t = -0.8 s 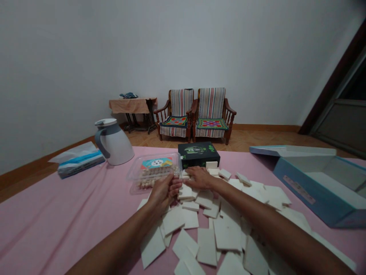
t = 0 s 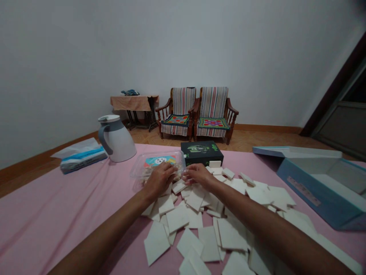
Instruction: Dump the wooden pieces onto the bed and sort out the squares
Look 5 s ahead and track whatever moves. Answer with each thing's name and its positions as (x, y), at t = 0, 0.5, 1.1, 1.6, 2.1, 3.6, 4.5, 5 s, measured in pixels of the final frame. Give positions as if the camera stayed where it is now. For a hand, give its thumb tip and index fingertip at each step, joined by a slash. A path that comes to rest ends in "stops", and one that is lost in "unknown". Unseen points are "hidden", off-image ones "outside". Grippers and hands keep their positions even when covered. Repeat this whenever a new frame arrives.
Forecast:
clear plastic container: (158, 172) (158, 172) (158, 172) (158, 171) (162, 172) (185, 161) (223, 176) (221, 173)
clear plastic lid with colorful label: (159, 160) (159, 161) (159, 162) (159, 162) (165, 138) (110, 182) stops
bunch of small wooden pieces: (148, 176) (148, 176) (150, 178) (150, 176) (163, 173) (184, 164) (221, 187) (218, 202)
left hand: (176, 174)/(179, 171) (178, 173)/(176, 172) (176, 175)/(177, 176) (176, 177)/(177, 178) (160, 136)/(163, 137) (161, 156)/(158, 148) (198, 187)/(191, 164) (197, 188)/(190, 166)
right hand: (184, 172)/(185, 173) (181, 173)/(182, 173) (182, 175)/(184, 175) (181, 176)/(183, 176) (183, 179)/(183, 179) (214, 165)/(215, 169) (253, 186)/(249, 182) (251, 188)/(247, 184)

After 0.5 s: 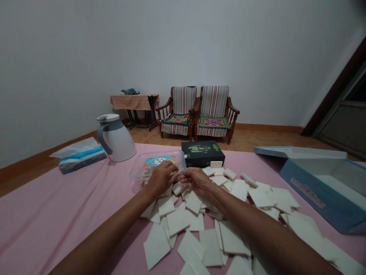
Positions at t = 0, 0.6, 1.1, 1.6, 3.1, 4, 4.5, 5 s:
clear plastic container: (158, 173) (158, 173) (158, 172) (162, 172) (186, 162) (225, 178) (223, 174) (219, 171)
clear plastic lid with colorful label: (159, 161) (159, 162) (159, 162) (165, 138) (110, 182) stops
bunch of small wooden pieces: (148, 177) (150, 178) (150, 177) (163, 173) (185, 165) (223, 188) (220, 203) (219, 209)
left hand: (179, 173)/(177, 173) (177, 175)/(178, 177) (176, 177)/(178, 179) (160, 136)/(163, 136) (161, 156)/(158, 148) (199, 189)/(192, 164) (198, 190)/(191, 167) unknown
right hand: (182, 174)/(182, 174) (183, 176)/(184, 176) (182, 177)/(184, 177) (184, 180)/(184, 180) (216, 166)/(216, 170) (256, 188)/(251, 183) (254, 190)/(250, 185) (253, 190)/(250, 188)

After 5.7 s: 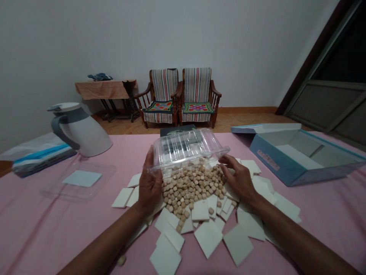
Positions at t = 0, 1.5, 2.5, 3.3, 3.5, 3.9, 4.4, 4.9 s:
pile of flat wooden squares: (202, 205) (202, 205) (202, 205) (201, 197) (200, 195) (198, 197) (194, 190) (194, 190)
clear plastic container: (188, 150) (136, 149) stops
left hand: (163, 170)/(153, 151) (113, 163)/(107, 157) (146, 175)/(151, 171) (201, 183)/(206, 165) (200, 178)/(202, 164) (184, 179)/(189, 161) (164, 141)/(165, 142) (165, 141)/(167, 140)
right hand: (223, 164)/(221, 160) (195, 220)/(188, 220) (175, 190)/(172, 189) (203, 179)/(204, 160) (198, 177)/(199, 159) (201, 181)/(196, 165) (194, 134)/(194, 138) (197, 137)/(196, 141)

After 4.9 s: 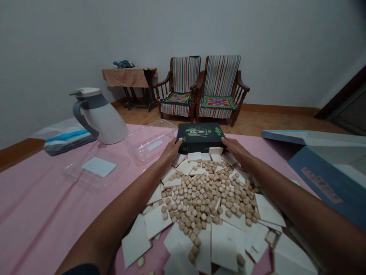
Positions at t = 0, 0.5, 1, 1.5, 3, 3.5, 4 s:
black box lid with green print: (201, 137) (205, 136) (205, 135) (205, 132) (253, 130) hidden hidden
black box base with white interior: hidden hidden hidden (207, 146) (207, 146) (205, 139) (203, 140)
left hand: (184, 138)/(185, 137) (187, 137)/(188, 139) (185, 136)/(186, 131) (188, 134)/(185, 126) (211, 120)/(204, 118) (182, 136)/(182, 139) (181, 136)/(179, 142)
right hand: (221, 138)/(218, 142) (226, 131)/(219, 136) (225, 131)/(219, 134) (227, 129)/(221, 128) (312, 113)/(310, 107) unknown

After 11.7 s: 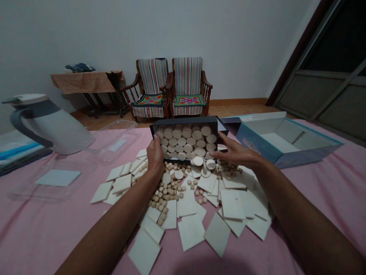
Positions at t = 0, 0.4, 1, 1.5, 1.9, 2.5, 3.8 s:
black box base with white interior: (185, 140) (186, 140) (185, 132) (186, 132) (191, 131) (200, 131) (154, 108)
bunch of round wooden discs: (186, 144) (187, 146) (190, 175) (192, 177) stops
left hand: (156, 135)/(164, 139) (155, 135)/(163, 134) (159, 135)/(162, 133) (158, 136)/(163, 137) (160, 139)/(165, 142) (170, 152)/(165, 145) (133, 115)/(130, 116)

